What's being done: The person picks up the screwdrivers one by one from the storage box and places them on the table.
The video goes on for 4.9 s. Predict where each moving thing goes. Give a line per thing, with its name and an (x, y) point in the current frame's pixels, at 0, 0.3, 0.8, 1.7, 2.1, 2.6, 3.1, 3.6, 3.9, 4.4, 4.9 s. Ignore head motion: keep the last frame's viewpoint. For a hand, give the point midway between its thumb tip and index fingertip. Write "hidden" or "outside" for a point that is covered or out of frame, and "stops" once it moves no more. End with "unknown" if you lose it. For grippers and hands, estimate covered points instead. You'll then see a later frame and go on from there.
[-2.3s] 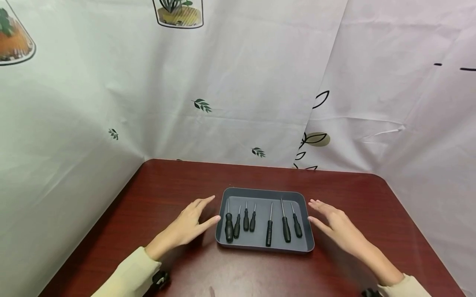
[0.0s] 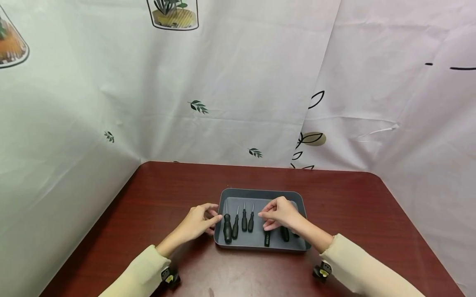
small black screwdriver: (251, 220) (251, 220) (251, 220) (251, 221) (252, 221) (253, 221) (253, 218) (254, 216) (254, 216) (256, 216) (261, 215)
right hand: (257, 218) (252, 218) (249, 219) (248, 221) (249, 221) (249, 219) (248, 217) (249, 215) (250, 213) (253, 213) (258, 213)

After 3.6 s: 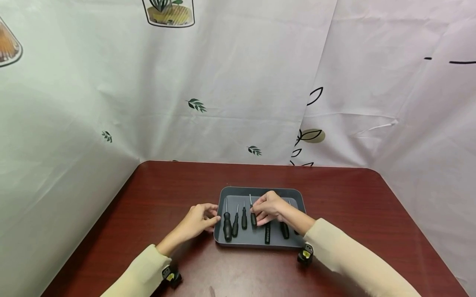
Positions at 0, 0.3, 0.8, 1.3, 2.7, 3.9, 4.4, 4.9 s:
small black screwdriver: (253, 214) (253, 214) (255, 214) (261, 213) (294, 208) (316, 213) (318, 218) (319, 219)
right hand: (248, 213) (250, 211) (252, 211) (257, 211) (291, 205) (313, 211) (315, 218) (317, 221)

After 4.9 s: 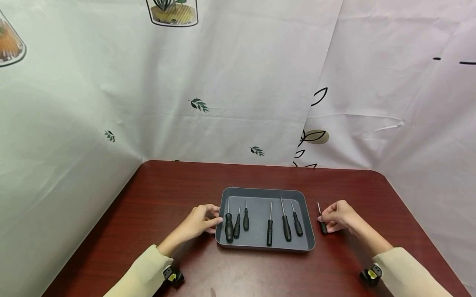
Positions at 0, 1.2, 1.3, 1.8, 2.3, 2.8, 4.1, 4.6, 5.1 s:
right hand: (320, 223) (321, 220) (321, 218) (315, 210) (298, 206) (275, 207) (249, 216) (244, 218) (242, 219)

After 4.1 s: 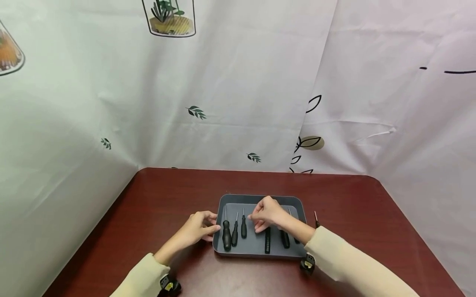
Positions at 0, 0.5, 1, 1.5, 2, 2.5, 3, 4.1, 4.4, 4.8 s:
small black screwdriver: (244, 225) (244, 225) (244, 225) (244, 225) (242, 226) (243, 225) (245, 225) (254, 220) (260, 219) (269, 218)
right hand: (246, 221) (242, 223) (240, 225) (238, 227) (237, 229) (238, 228) (240, 225) (251, 222) (257, 220) (267, 220)

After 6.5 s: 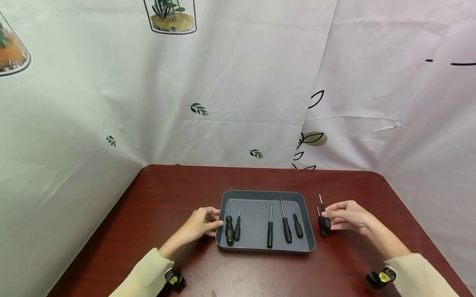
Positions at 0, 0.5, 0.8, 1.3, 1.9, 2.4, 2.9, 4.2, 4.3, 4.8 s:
small black screwdriver: (325, 215) (334, 219) (336, 220) stops
right hand: (324, 215) (333, 221) (335, 225) (335, 227) (335, 228) (336, 223) (332, 212) (295, 205) (290, 206) (279, 208)

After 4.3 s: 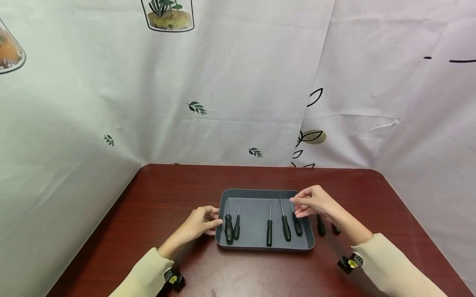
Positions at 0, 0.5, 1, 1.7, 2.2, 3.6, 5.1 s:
small black screwdriver: (237, 225) (237, 225) (237, 225) (237, 225) (237, 225) (238, 226) (252, 220)
right hand: (289, 204) (278, 207) (265, 210) (246, 219) (236, 221) (234, 225) (247, 218)

